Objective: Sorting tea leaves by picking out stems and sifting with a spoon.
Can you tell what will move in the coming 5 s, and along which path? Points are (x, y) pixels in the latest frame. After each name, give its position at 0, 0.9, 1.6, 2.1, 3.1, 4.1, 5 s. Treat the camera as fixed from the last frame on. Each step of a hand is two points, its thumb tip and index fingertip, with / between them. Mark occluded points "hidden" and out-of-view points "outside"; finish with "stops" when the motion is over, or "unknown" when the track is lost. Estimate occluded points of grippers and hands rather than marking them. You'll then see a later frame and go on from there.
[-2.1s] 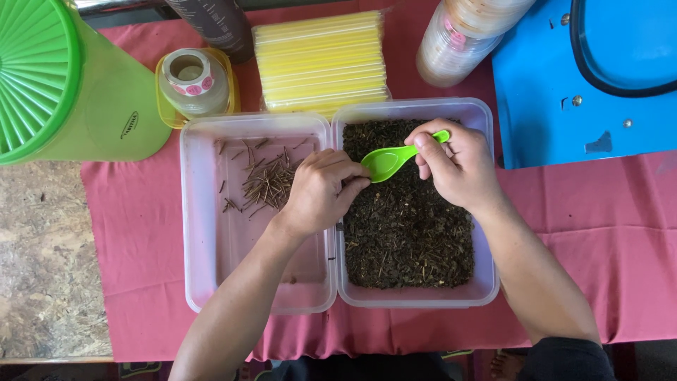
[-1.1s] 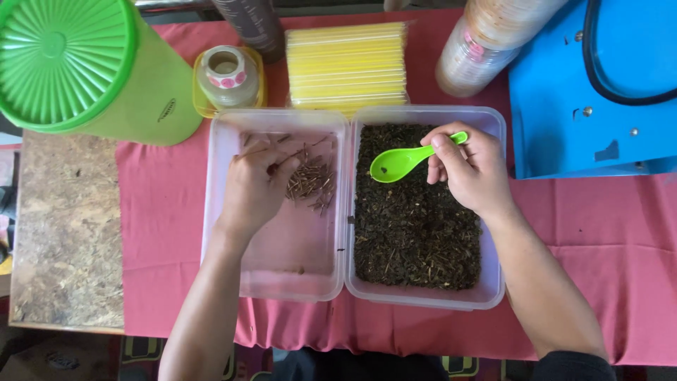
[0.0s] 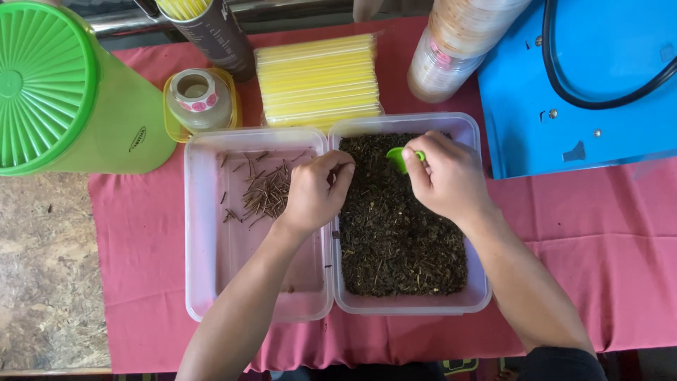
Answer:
green plastic spoon: (404, 158) (394, 152) (388, 153) (395, 154) (417, 158) (398, 157) (413, 168)
left hand: (348, 164)/(353, 164) (348, 167)/(351, 165) (346, 166)/(350, 165) (355, 168)/(350, 170) (342, 170)/(337, 187) (355, 169)/(351, 154) (353, 167)/(352, 161)
right hand: (409, 145)/(410, 160) (400, 144)/(397, 148) (400, 145)/(392, 145) (414, 144)/(405, 145) (429, 153)/(422, 158) (402, 144)/(401, 155) (427, 155)/(419, 166)

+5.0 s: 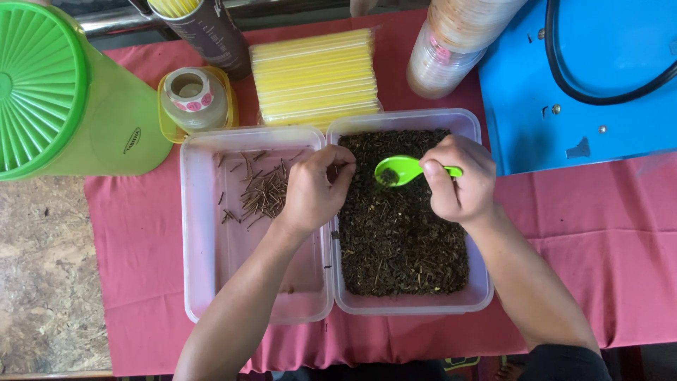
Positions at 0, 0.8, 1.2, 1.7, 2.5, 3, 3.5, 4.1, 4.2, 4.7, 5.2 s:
green plastic spoon: (415, 168) (417, 158) (402, 159) (402, 155) (406, 158) (416, 175) (415, 166) (401, 178) (399, 178) (404, 174) (414, 159)
left hand: (353, 167)/(352, 161) (352, 162)/(357, 157) (349, 167)/(356, 162) (353, 167)/(357, 158) (358, 159)/(351, 166) (356, 157)/(350, 166) (359, 160)/(352, 168) (364, 163)/(353, 168) (364, 163)/(352, 169) (364, 166)/(352, 169) (382, 180)/(381, 179)
right hand: (429, 155)/(421, 166) (427, 143)/(423, 155) (406, 144)/(407, 157) (409, 137)/(407, 148) (417, 137)/(411, 150) (424, 155)/(420, 173) (419, 157)/(418, 166) (403, 172)/(399, 179) (401, 174)/(398, 178) (409, 154)/(402, 167) (428, 130)/(422, 144)

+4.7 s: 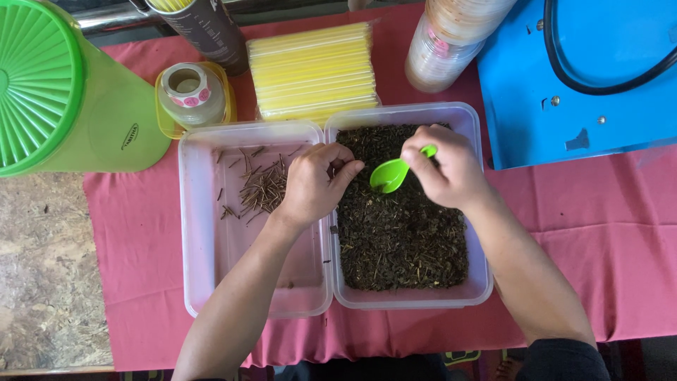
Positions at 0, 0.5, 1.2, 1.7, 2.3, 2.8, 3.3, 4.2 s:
green plastic spoon: (401, 167) (412, 153) (398, 166) (406, 167) (413, 152) (410, 158) (410, 161) (411, 156)
left hand: (361, 160)/(350, 163) (379, 174)/(379, 173) (362, 157)/(362, 160) (364, 157)/(361, 160) (377, 166)/(367, 174) (383, 175)/(365, 185) (371, 165)/(357, 181) (357, 162)/(353, 178)
right hand: (407, 147)/(400, 160) (426, 123)/(420, 138) (397, 162)/(396, 166) (410, 145)/(407, 161) (430, 124)/(422, 138) (427, 135)/(419, 147) (424, 144)/(418, 160) (429, 132)/(422, 147)

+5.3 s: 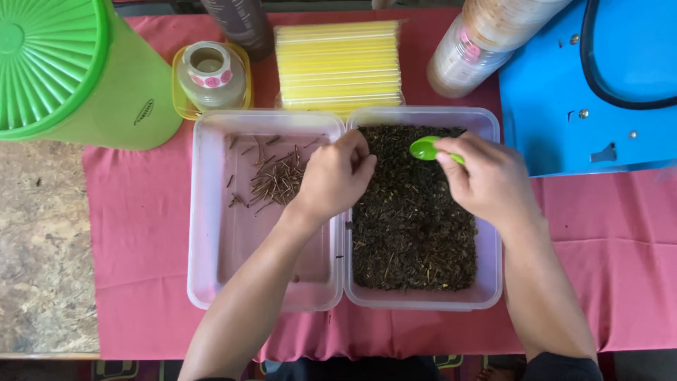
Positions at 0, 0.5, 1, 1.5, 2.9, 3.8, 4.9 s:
green plastic spoon: (435, 151) (430, 162) (442, 174) (427, 148) (434, 162) (432, 161) (430, 172)
left hand: (374, 163)/(365, 157) (372, 161)/(365, 161) (370, 163)/(365, 162) (370, 164)/(367, 163) (373, 162)/(373, 165) (373, 161)/(374, 166) (380, 180)/(385, 172)
right hand: (440, 151)/(435, 149) (436, 152)/(427, 164) (448, 164)/(443, 178) (431, 152)/(424, 150) (450, 142)/(438, 153) (443, 141)/(434, 153) (439, 154)/(433, 169)

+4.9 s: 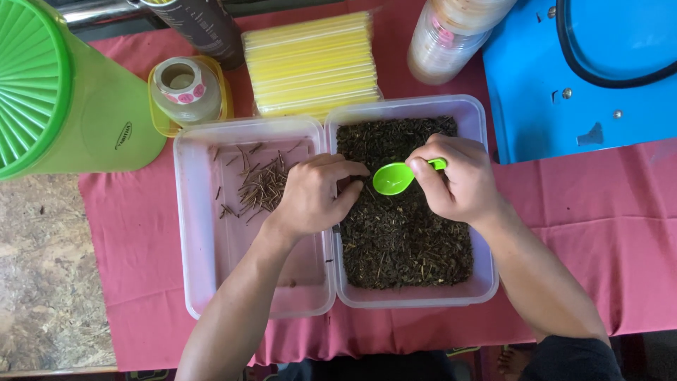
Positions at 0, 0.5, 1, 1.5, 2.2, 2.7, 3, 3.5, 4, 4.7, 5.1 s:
green plastic spoon: (406, 173) (406, 173) (404, 171) (406, 164) (396, 180) (418, 151) (405, 157) (422, 165) (413, 154) (423, 136) (413, 161)
left hand: (362, 182)/(366, 173) (365, 192)/(367, 181) (365, 192)/(367, 184) (365, 182)/(364, 181) (351, 161)/(353, 169) (353, 164)/(350, 174) (354, 164)/(351, 174) (353, 163)/(349, 173) (352, 164)/(349, 174) (343, 157)/(345, 171) (342, 155)/(343, 170)
right hand: (414, 154)/(410, 168) (413, 145)/(410, 165) (410, 145)/(409, 161) (418, 138)/(413, 157) (399, 176)/(395, 178) (422, 139)/(424, 147) (405, 143)/(406, 158) (429, 154)/(431, 172) (405, 156)/(423, 175) (432, 137)/(424, 140) (399, 156)/(412, 180)

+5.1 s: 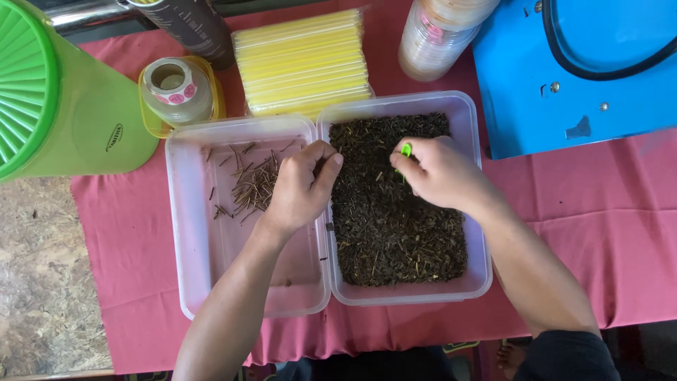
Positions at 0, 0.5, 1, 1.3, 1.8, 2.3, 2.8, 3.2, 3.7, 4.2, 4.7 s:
green plastic spoon: (405, 158) (424, 141) (405, 141) (391, 184) (385, 179) (380, 178) (393, 165) (399, 158) (399, 160) (411, 152) (406, 153)
thin brown tea stem: hidden hidden hidden hidden hidden hidden hidden hidden hidden (359, 168) (314, 163)
left hand: (334, 153)/(336, 168) (333, 153)/(337, 169) (333, 153)/(336, 165) (334, 154)/(337, 161) (337, 158)/(339, 162) (341, 163)/(339, 166) (344, 165)/(344, 167) (347, 166)/(349, 174) (356, 177)/(349, 179) (347, 163)/(346, 171) (302, 168)/(306, 164)
right hand: (391, 153)/(404, 176) (436, 125)/(427, 138) (410, 149)/(403, 145) (401, 177)/(390, 178) (391, 158)/(385, 171) (388, 160)/(380, 172) (405, 143)/(398, 155) (412, 135)/(404, 147) (411, 137)/(403, 149) (430, 127)/(419, 141) (425, 130)/(415, 140)

